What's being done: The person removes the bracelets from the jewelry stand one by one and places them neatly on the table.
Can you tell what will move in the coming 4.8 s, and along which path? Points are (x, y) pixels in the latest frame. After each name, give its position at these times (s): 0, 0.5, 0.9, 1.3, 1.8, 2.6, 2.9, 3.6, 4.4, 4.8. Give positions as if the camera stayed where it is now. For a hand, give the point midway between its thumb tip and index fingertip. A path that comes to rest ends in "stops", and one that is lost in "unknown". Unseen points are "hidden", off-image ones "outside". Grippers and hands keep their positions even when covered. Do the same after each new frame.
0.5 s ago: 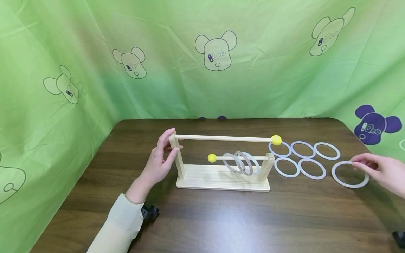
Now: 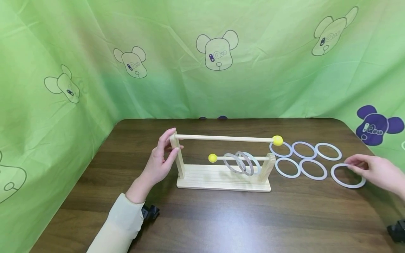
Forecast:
pale lavender bangle: (348, 176) (345, 174) (342, 173) stops
right hand: (356, 165) (352, 166) (351, 164) (350, 163) (351, 162) (333, 161) (311, 169) (267, 176) (258, 172) (252, 173)

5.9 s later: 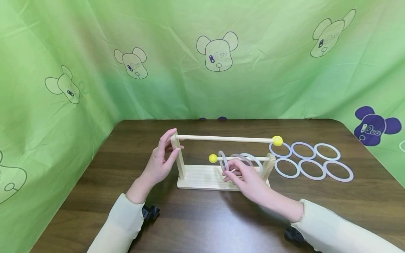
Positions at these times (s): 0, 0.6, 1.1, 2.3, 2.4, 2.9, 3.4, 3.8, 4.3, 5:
translucent gray bangle: (223, 163) (214, 164) (215, 169) (253, 171) (260, 170) (285, 167) (303, 166) (303, 173) (300, 183) (298, 190)
right hand: (234, 172) (228, 171) (232, 173) (277, 169) (282, 169) (308, 163) (326, 161) (322, 167) (316, 174) (312, 180)

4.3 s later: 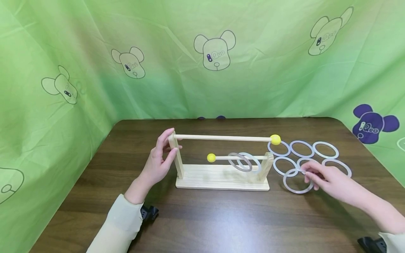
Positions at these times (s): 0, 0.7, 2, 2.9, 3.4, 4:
right hand: (314, 173) (311, 179) (309, 179) (286, 179) (270, 176) (261, 174)

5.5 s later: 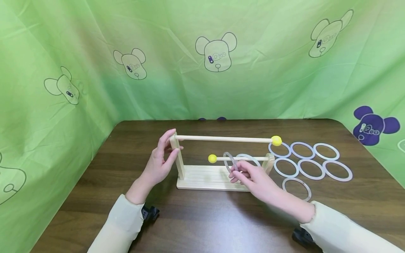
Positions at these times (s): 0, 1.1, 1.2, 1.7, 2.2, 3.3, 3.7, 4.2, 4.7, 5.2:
smoky mauve bangle: (231, 164) (212, 165) (211, 166) (218, 169) (235, 172) (290, 167) (304, 169) (317, 170) (324, 177) (327, 183)
right hand: (242, 173) (227, 174) (227, 175) (235, 175) (255, 172) (312, 161) (325, 163) (336, 164) (342, 169) (343, 175)

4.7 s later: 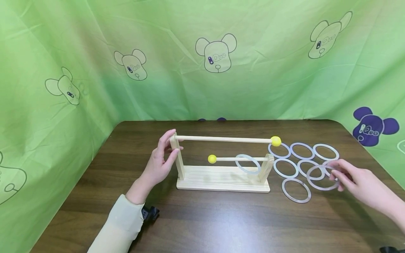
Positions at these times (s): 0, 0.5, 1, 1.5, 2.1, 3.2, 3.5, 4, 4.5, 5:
smoky mauve bangle: (323, 177) (327, 184) (329, 193) (327, 193) stops
right hand: (341, 169) (342, 175) (340, 183) (337, 184) (334, 183) (308, 171) (297, 170) (283, 166) (275, 167) (265, 166)

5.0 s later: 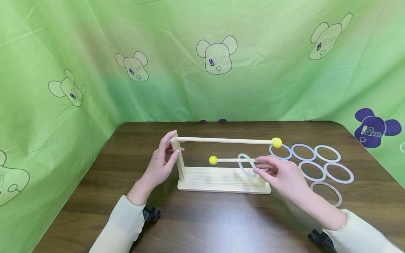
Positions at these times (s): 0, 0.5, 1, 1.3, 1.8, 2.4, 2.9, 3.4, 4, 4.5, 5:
pale blue-white bangle: (247, 165) (245, 165) (239, 166) (232, 167) (224, 165) (218, 165) (226, 169) (251, 171) (292, 168) (323, 167) (345, 173)
right hand: (266, 167) (260, 164) (254, 164) (248, 165) (239, 163) (235, 164) (244, 166) (271, 167) (316, 162) (348, 161) (367, 165)

